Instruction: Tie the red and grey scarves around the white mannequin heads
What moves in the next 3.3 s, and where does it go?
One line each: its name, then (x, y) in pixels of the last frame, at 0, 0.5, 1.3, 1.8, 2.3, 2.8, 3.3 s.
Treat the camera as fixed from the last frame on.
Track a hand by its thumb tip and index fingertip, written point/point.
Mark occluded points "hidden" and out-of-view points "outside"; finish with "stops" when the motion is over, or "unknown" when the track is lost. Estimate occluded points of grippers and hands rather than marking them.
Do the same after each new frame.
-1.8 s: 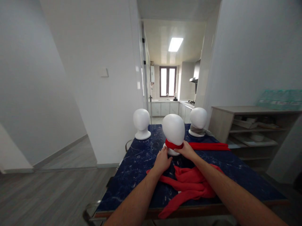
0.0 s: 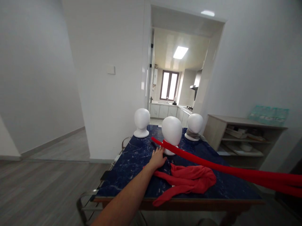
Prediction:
bright red scarf: hidden (220, 181) (196, 168) (197, 175) stops
left hand: (166, 158)/(165, 147) (159, 151)/(162, 147) (161, 146)/(163, 149) (161, 147)/(163, 149) (189, 190)/(189, 173) (96, 160)/(93, 155) unknown

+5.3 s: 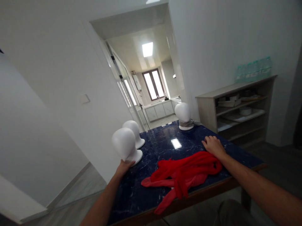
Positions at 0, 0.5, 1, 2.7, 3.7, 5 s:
white mannequin head: (183, 115) (183, 115) (183, 115) (183, 115) (183, 115) (179, 120)
bright red scarf: (189, 168) (189, 168) (190, 162) (149, 140) (147, 144) (147, 144)
pinkish red scarf: (190, 182) (190, 182) (186, 171) (156, 152) stops
grey scarf: (186, 124) (186, 124) (186, 124) (186, 124) (186, 124) (183, 130)
right hand: (203, 141)/(206, 142) (203, 141)/(206, 142) (203, 141)/(206, 142) (204, 141)/(206, 143) (197, 138)/(198, 134) (188, 128)/(187, 128)

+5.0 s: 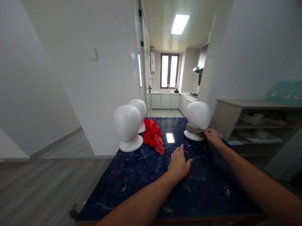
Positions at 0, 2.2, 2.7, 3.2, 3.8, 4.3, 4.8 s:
white mannequin head: (198, 119) hidden (195, 138) stops
grey scarf: (197, 131) hidden (261, 200) (268, 202) (203, 195) (205, 196) (204, 208)

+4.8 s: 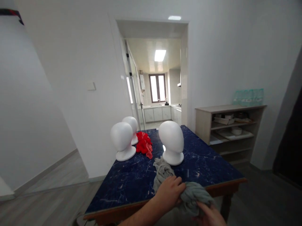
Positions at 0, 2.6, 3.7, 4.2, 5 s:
white mannequin head: (172, 141) (108, 158) (107, 161) stops
grey scarf: (182, 190) (150, 141) stops
left hand: (183, 199)/(183, 192) (113, 172)/(108, 162) (144, 215)/(140, 195) (168, 154)/(165, 158) (167, 160)/(167, 160)

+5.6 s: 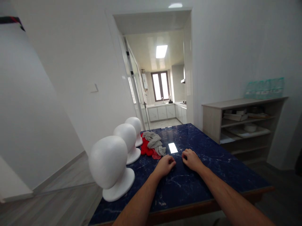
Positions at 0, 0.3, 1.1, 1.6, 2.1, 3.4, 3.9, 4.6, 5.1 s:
left hand: (175, 163)/(175, 164) (175, 163)/(175, 164) (175, 163)/(175, 164) (175, 164)/(175, 164) (175, 163)/(175, 164) (175, 164)/(175, 164) (180, 173)/(180, 170) (117, 184)/(106, 175) (126, 182)/(116, 174)

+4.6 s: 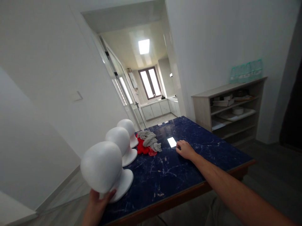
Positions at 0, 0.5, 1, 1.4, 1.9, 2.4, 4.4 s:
white mannequin head: (105, 169) (102, 171) (160, 135) (166, 135) stops
left hand: (115, 187)/(104, 181) (124, 183)/(113, 177) (169, 150)/(161, 143) (169, 152)/(164, 144) (168, 152)/(164, 144) (168, 152)/(163, 144) (140, 121)/(140, 122)
right hand: (177, 148)/(177, 149) (177, 148)/(177, 149) (176, 143)/(174, 142) (177, 143)/(176, 142) (176, 144)/(175, 146) (177, 144)/(175, 145) (185, 142)/(183, 141)

